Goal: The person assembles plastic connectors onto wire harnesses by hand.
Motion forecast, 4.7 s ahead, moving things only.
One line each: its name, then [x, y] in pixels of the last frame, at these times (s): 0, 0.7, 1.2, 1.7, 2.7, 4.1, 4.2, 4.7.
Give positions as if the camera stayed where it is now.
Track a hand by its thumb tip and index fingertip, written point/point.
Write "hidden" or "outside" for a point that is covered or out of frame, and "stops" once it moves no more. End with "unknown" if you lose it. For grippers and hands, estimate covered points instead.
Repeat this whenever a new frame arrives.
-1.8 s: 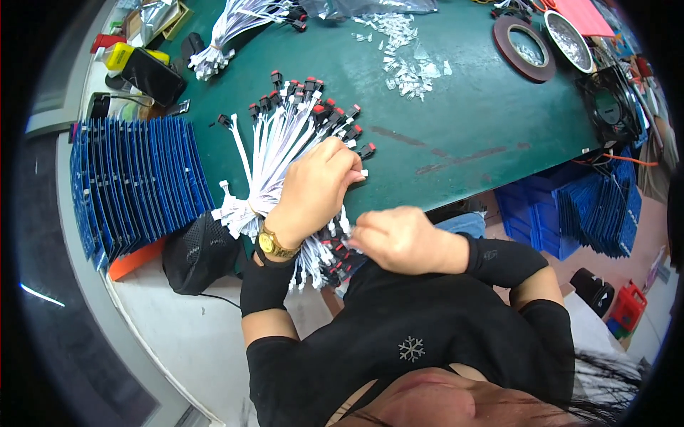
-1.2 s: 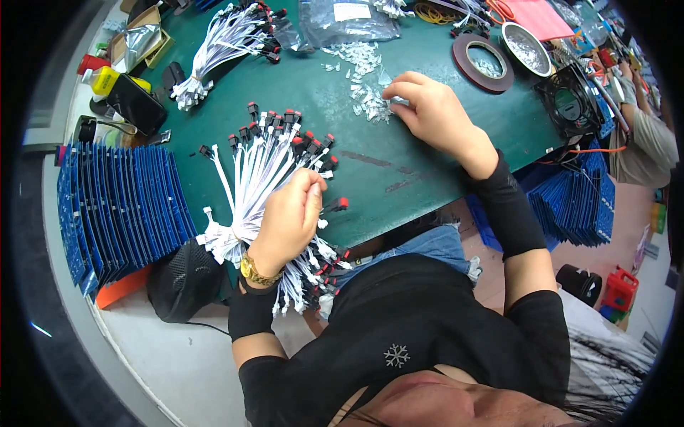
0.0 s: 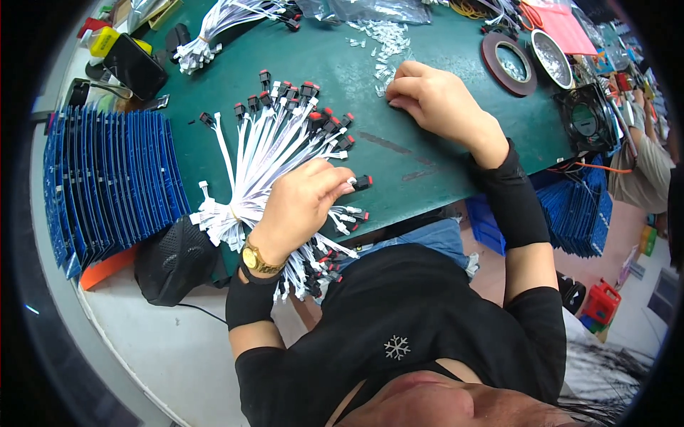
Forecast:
small clear plastic component: hidden [378, 74] [387, 83] [322, 155] [320, 161] [318, 170] [318, 169] [326, 165]
left hand: [344, 187]/[348, 176] [331, 175]/[337, 166] [327, 175]/[337, 170] [323, 174]/[325, 166] [318, 173]/[322, 166] [318, 177]/[326, 168] [317, 173]/[324, 165] [324, 171]/[327, 165]
right hand: [399, 99]/[395, 92] [386, 86]/[381, 76] [390, 84]/[389, 77] [331, 148]/[331, 143] [328, 152]/[328, 147] [326, 169]/[320, 156] [326, 163]/[321, 154] [333, 160]/[328, 152]

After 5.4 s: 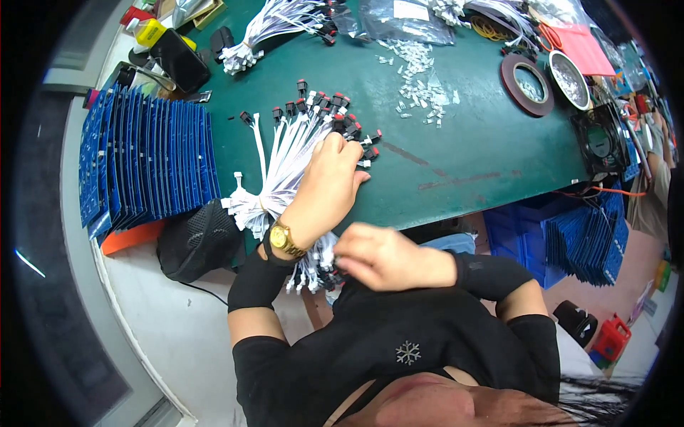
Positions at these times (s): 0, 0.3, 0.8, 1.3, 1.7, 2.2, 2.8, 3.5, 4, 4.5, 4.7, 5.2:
small clear plastic component: hidden hidden hidden [389, 136] [342, 148] [340, 164] [337, 172] [337, 171] [337, 185] hidden hidden hidden
left hand: [360, 173]/[358, 159] [351, 155]/[348, 154] [351, 162]/[346, 155] [345, 169]/[345, 168] [349, 171]/[352, 168] [342, 176]/[346, 171] [341, 181]/[349, 174] [340, 181]/[348, 171] [341, 184]/[350, 181] [337, 206]/[344, 192] [350, 180]/[350, 169] [361, 199]/[355, 190]
right hand: [344, 267]/[336, 256] [360, 249]/[346, 237] [407, 137]/[406, 125] [399, 141]/[400, 135] [353, 147]/[339, 141] [349, 158]/[339, 154] [351, 166]/[341, 163] [347, 169]/[338, 161] [347, 174]/[335, 173] [373, 204]/[359, 201] [372, 232]/[357, 226] [430, 131]/[422, 120]

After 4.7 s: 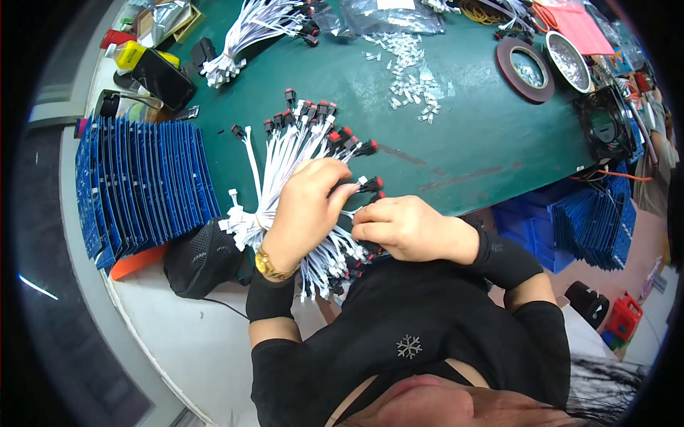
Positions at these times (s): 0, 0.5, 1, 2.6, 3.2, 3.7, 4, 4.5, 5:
small clear plastic component: hidden hidden [392, 131] [350, 182] [353, 188] [356, 188] [355, 186] [353, 192] [352, 195]
left hand: [348, 186]/[347, 175] [360, 204]/[354, 195] [352, 199]/[347, 194] [350, 195]/[347, 186] [353, 198]/[348, 193] [353, 197]/[350, 191] [352, 196]/[349, 190] [354, 199]/[350, 195] [354, 202]/[351, 196]
right hand: [375, 237]/[359, 233] [428, 128]/[418, 117] [401, 133]/[395, 126] [357, 181]/[353, 172] [361, 183]/[369, 174] [372, 175]/[375, 170] [369, 174]/[367, 164] [360, 185]/[349, 168] [357, 192]/[356, 182]

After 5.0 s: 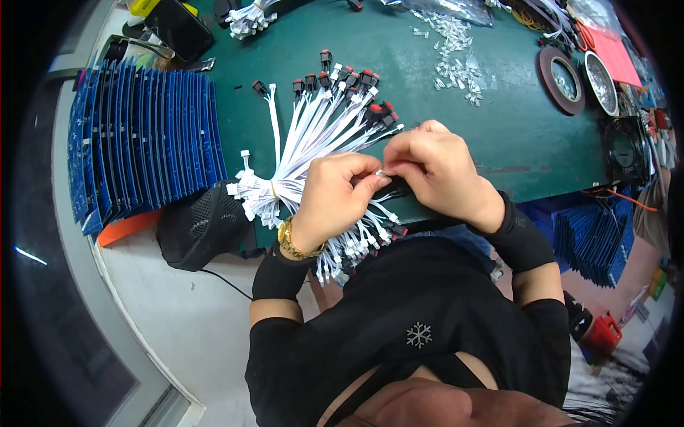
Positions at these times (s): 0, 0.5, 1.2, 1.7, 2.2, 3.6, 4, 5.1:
bundle of white wires with red and black switches: [299, 173] [299, 172] [300, 172] [299, 172] [306, 170] [321, 165] [317, 164] [318, 159]
small clear plastic component: hidden hidden hidden hidden hidden [441, 77] [401, 126] [399, 140]
left hand: [382, 179]/[379, 172] [385, 175]/[382, 167] [384, 174]/[387, 166] [370, 147]/[365, 131] [372, 159]/[359, 141] [396, 132]/[393, 126] [390, 129]/[389, 123] [390, 155]/[384, 146]
right hand: [390, 168]/[394, 157] [395, 164]/[388, 145] [397, 167]/[397, 162] [407, 204]/[398, 199] [398, 257]/[375, 244] [451, 79]/[442, 69] [411, 128]/[405, 118] [410, 144]/[406, 132]

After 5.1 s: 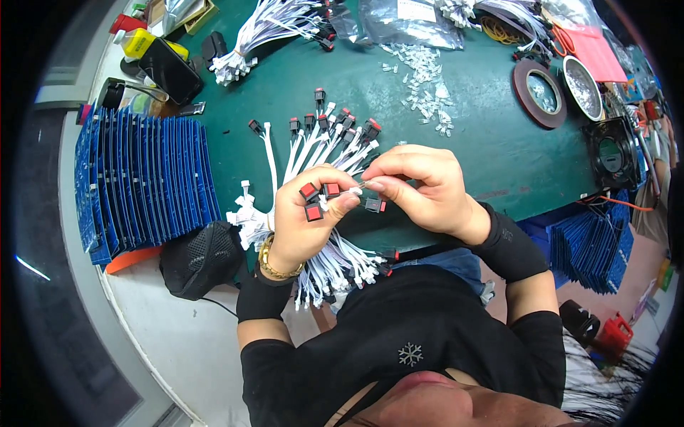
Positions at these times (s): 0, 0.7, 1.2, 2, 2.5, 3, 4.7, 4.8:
small clear plastic component: [363, 184] [364, 190] [364, 199] [361, 197] [360, 189] hidden hidden hidden
left hand: [358, 198]/[352, 189] [358, 200]/[352, 191] [360, 201]/[355, 197] [360, 200]/[358, 194] [363, 196]/[361, 190] [345, 179]/[349, 150] [353, 196]/[345, 180] [352, 197]/[344, 181]
right hand: [374, 186]/[369, 176] [374, 190]/[372, 181] [372, 200]/[372, 188] [374, 196]/[367, 192] [369, 196]/[365, 191] [382, 249]/[375, 244] [365, 181]/[354, 177] [365, 178]/[354, 176]

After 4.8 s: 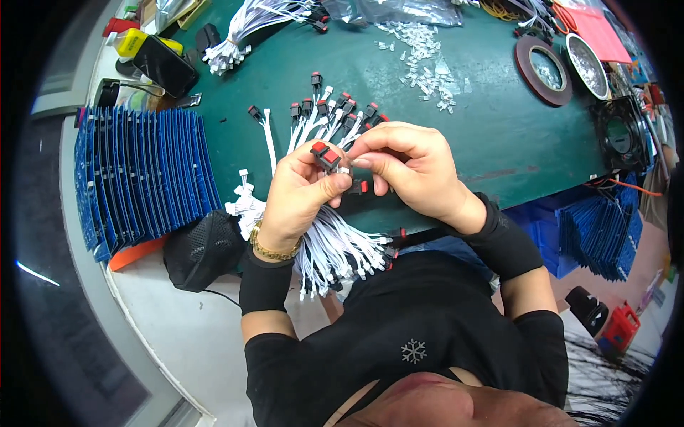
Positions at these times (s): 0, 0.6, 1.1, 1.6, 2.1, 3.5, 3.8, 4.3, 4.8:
small clear plastic component: [351, 162] [345, 163] [344, 171] [353, 193] [358, 197] [369, 168] hidden hidden hidden
left hand: [350, 177]/[342, 162] [344, 171]/[337, 160] [350, 177]/[342, 166] [355, 203]/[340, 189] [360, 206]/[357, 187] [353, 170]/[362, 165] [359, 180]/[362, 155] [361, 175]/[365, 176] [341, 163]/[347, 156]
right hand: [363, 157]/[351, 155] [356, 157]/[347, 153] [355, 167]/[352, 160] [361, 195]/[358, 187] [368, 194]/[360, 192] [382, 169]/[380, 163] [382, 194]/[382, 176] [374, 173]/[379, 168] [423, 96]/[421, 93]

